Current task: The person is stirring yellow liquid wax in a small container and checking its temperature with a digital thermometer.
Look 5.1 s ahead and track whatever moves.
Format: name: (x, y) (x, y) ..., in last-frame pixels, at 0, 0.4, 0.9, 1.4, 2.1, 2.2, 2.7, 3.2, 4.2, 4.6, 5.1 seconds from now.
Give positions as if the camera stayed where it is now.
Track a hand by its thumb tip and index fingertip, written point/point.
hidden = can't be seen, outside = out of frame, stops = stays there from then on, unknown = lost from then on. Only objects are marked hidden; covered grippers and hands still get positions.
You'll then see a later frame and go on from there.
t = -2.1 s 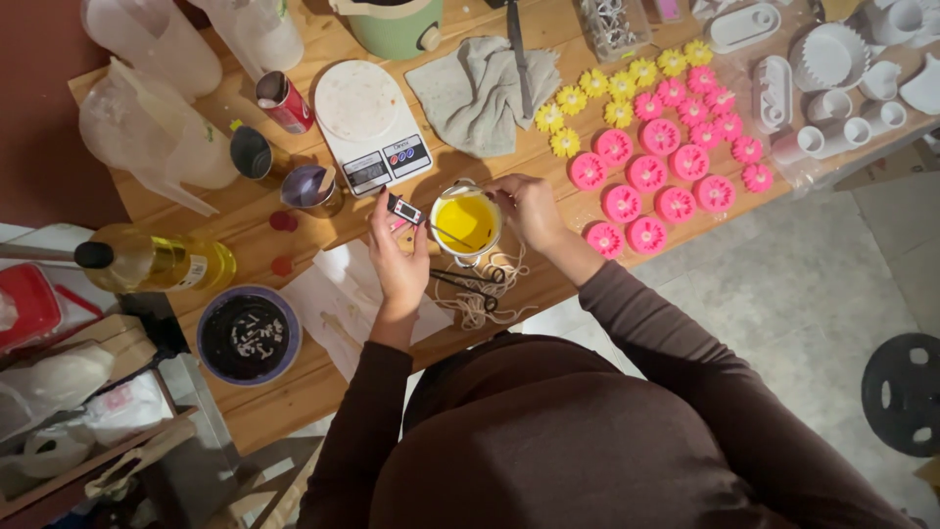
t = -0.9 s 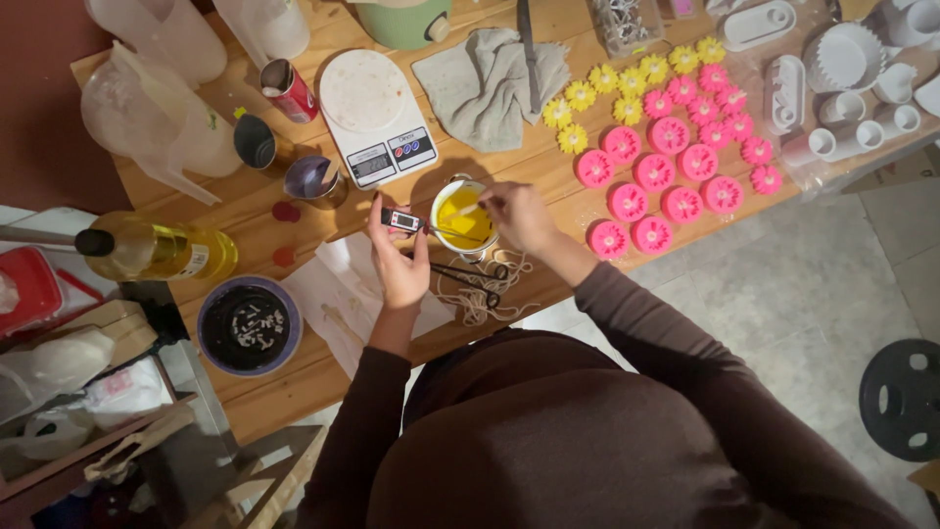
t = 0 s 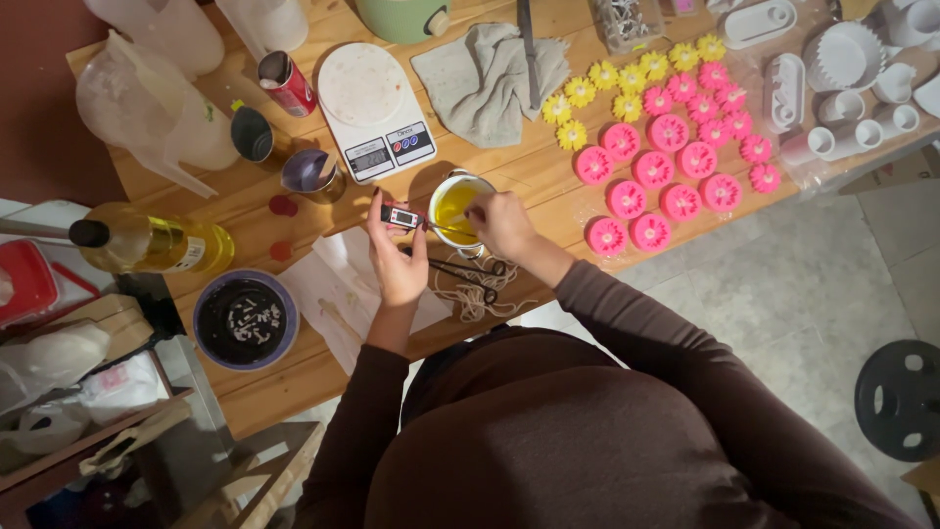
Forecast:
digital probe thermometer: (410, 220) (410, 220) (410, 219) (413, 218) (409, 220) (413, 219) (413, 190) (420, 178) stops
wooden stirring stick: (463, 217) (467, 186) (463, 218) (471, 185) (474, 191) (466, 203) (465, 208) (477, 222) (476, 197) (473, 195) (488, 213)
left hand: (421, 226)/(376, 190) (420, 226)/(376, 192) (421, 225)/(377, 191) (423, 226)/(380, 191) (424, 223)/(391, 193) (425, 223)/(391, 189) (414, 198)/(388, 142) (422, 188)/(410, 127) (431, 193)/(419, 142) (427, 197)/(417, 139) (424, 201)/(415, 139)
right hand: (473, 214)/(470, 210) (482, 184)/(481, 182) (473, 212)/(475, 208) (489, 178)/(488, 175) (485, 196)/(480, 189) (474, 212)/(466, 205) (474, 217)/(464, 213) (484, 226)/(480, 223) (480, 223)/(473, 213) (477, 227)/(471, 219) (483, 244)/(484, 237)

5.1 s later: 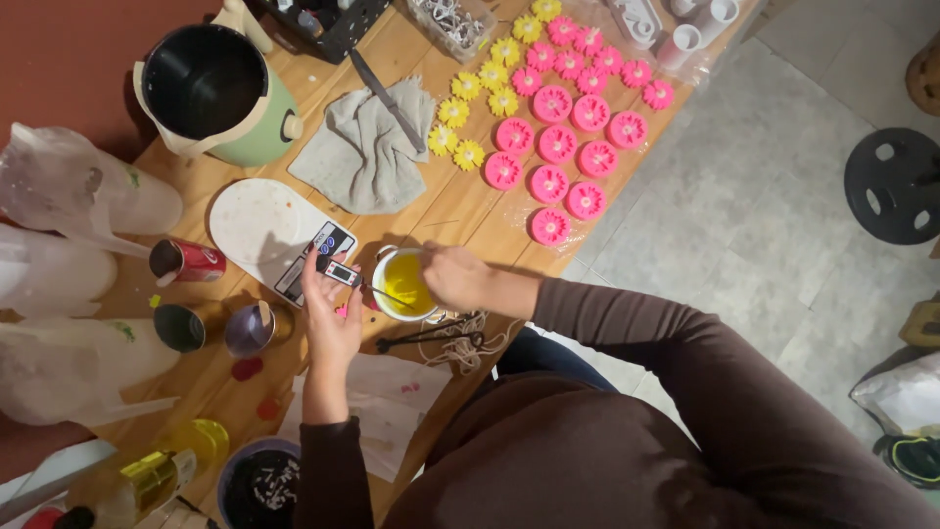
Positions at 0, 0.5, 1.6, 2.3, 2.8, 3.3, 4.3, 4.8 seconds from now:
wooden stirring stick: (423, 264) (413, 253) (419, 253) (418, 257) (401, 260) (414, 264) (403, 266) (425, 257)
right hand: (434, 294)/(431, 288) (428, 272)/(423, 264) (437, 278)/(432, 272) (429, 282)/(428, 279) (417, 272)/(412, 267) (423, 291)/(418, 287) (417, 284)/(413, 279) (435, 286)/(432, 279)

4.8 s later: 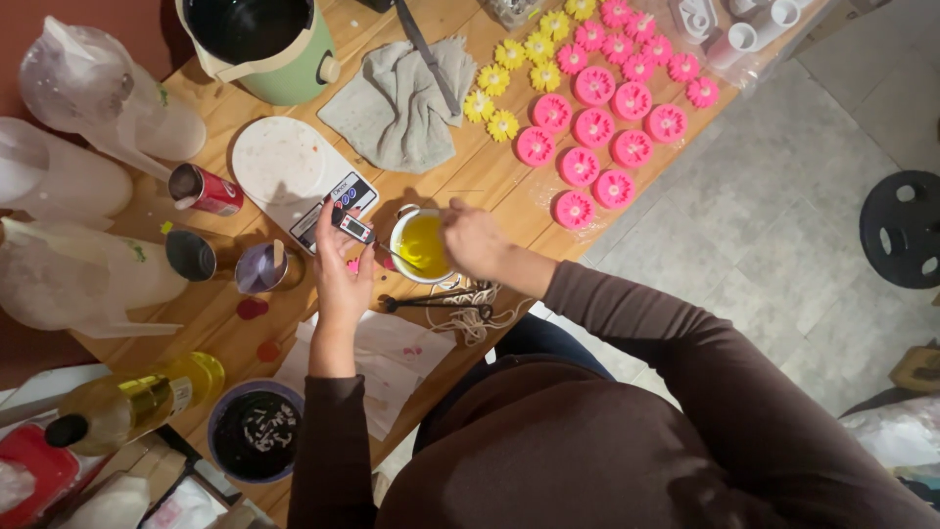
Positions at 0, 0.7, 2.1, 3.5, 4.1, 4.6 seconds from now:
wooden stirring stick: (446, 223) (438, 228) (421, 228) (422, 218) (447, 214) (421, 220)
right hand: (452, 254)/(449, 247) (445, 254)/(437, 246) (433, 246)/(427, 241) (437, 239)/(429, 233) (457, 246)/(456, 242) (436, 243)/(425, 234)

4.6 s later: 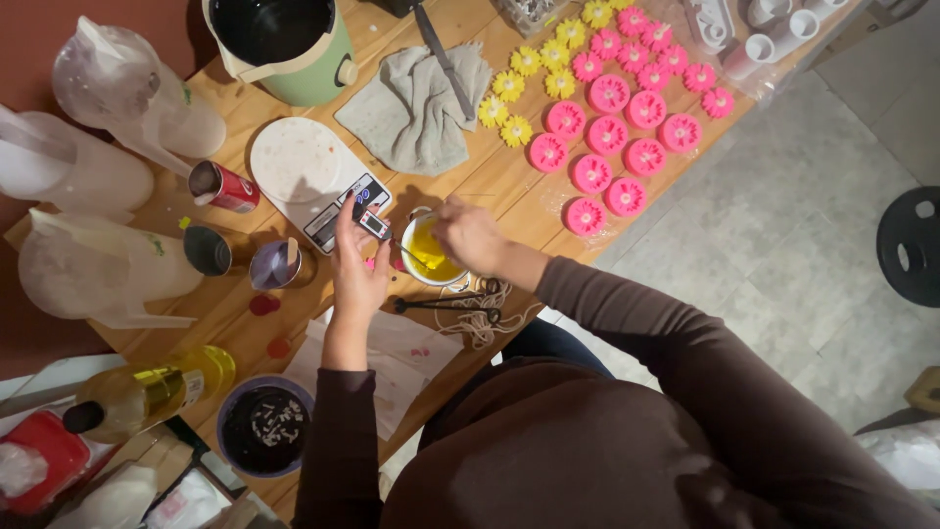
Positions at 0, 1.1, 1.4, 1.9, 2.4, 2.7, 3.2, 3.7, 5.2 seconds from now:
right hand: (451, 242)/(441, 234) (446, 251)/(437, 246) (448, 235)/(438, 227) (449, 233)/(440, 233) (452, 223)/(451, 221) (461, 236)/(456, 234) (446, 233)/(438, 230) (455, 242)/(454, 241) (463, 240)/(455, 233)

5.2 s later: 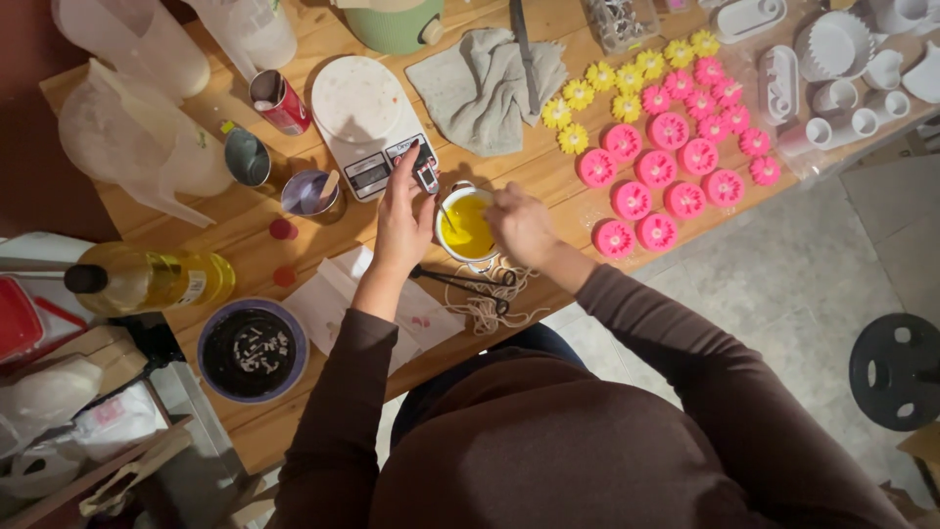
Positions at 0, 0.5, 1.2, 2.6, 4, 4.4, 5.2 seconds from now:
wooden stirring stick: (491, 207) (484, 228) (482, 221) (484, 208) stops
right hand: (498, 227)/(493, 219) (489, 247)/(483, 243) (489, 236)/(477, 226) (488, 229)/(482, 218) (506, 239)/(499, 229) (501, 235)/(491, 222) (490, 235)/(487, 224)

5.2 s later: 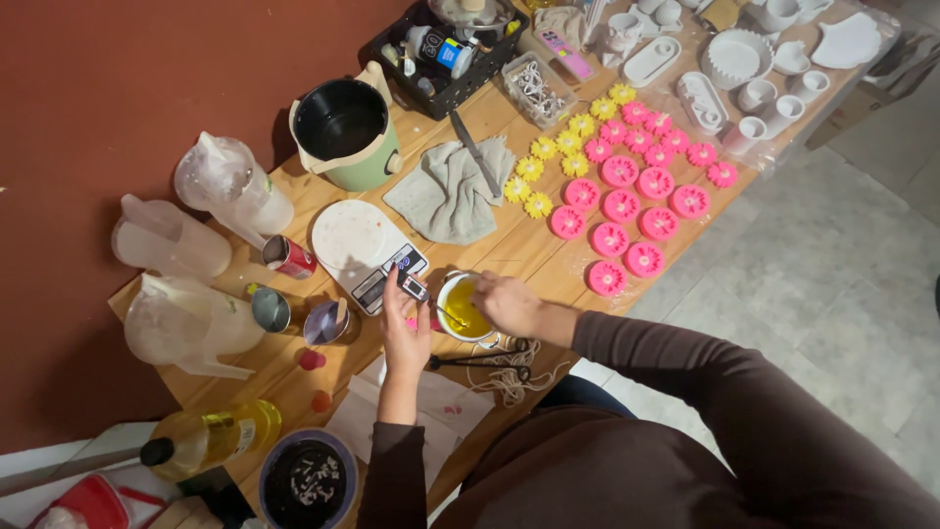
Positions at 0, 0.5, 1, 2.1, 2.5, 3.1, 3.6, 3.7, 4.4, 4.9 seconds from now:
wooden stirring stick: (476, 289) (473, 306) (490, 302) (477, 315) (473, 320) (486, 291) (476, 299) (474, 313) (476, 293) (474, 309)
right hand: (486, 315)/(481, 307) (486, 323)/(479, 316) (501, 325)/(497, 317) (490, 335)/(483, 328) (490, 333)/(486, 329) (500, 313)/(493, 305) (486, 318)/(480, 311) (484, 334)/(478, 328) (490, 317)/(481, 308) (491, 327)/(483, 319)

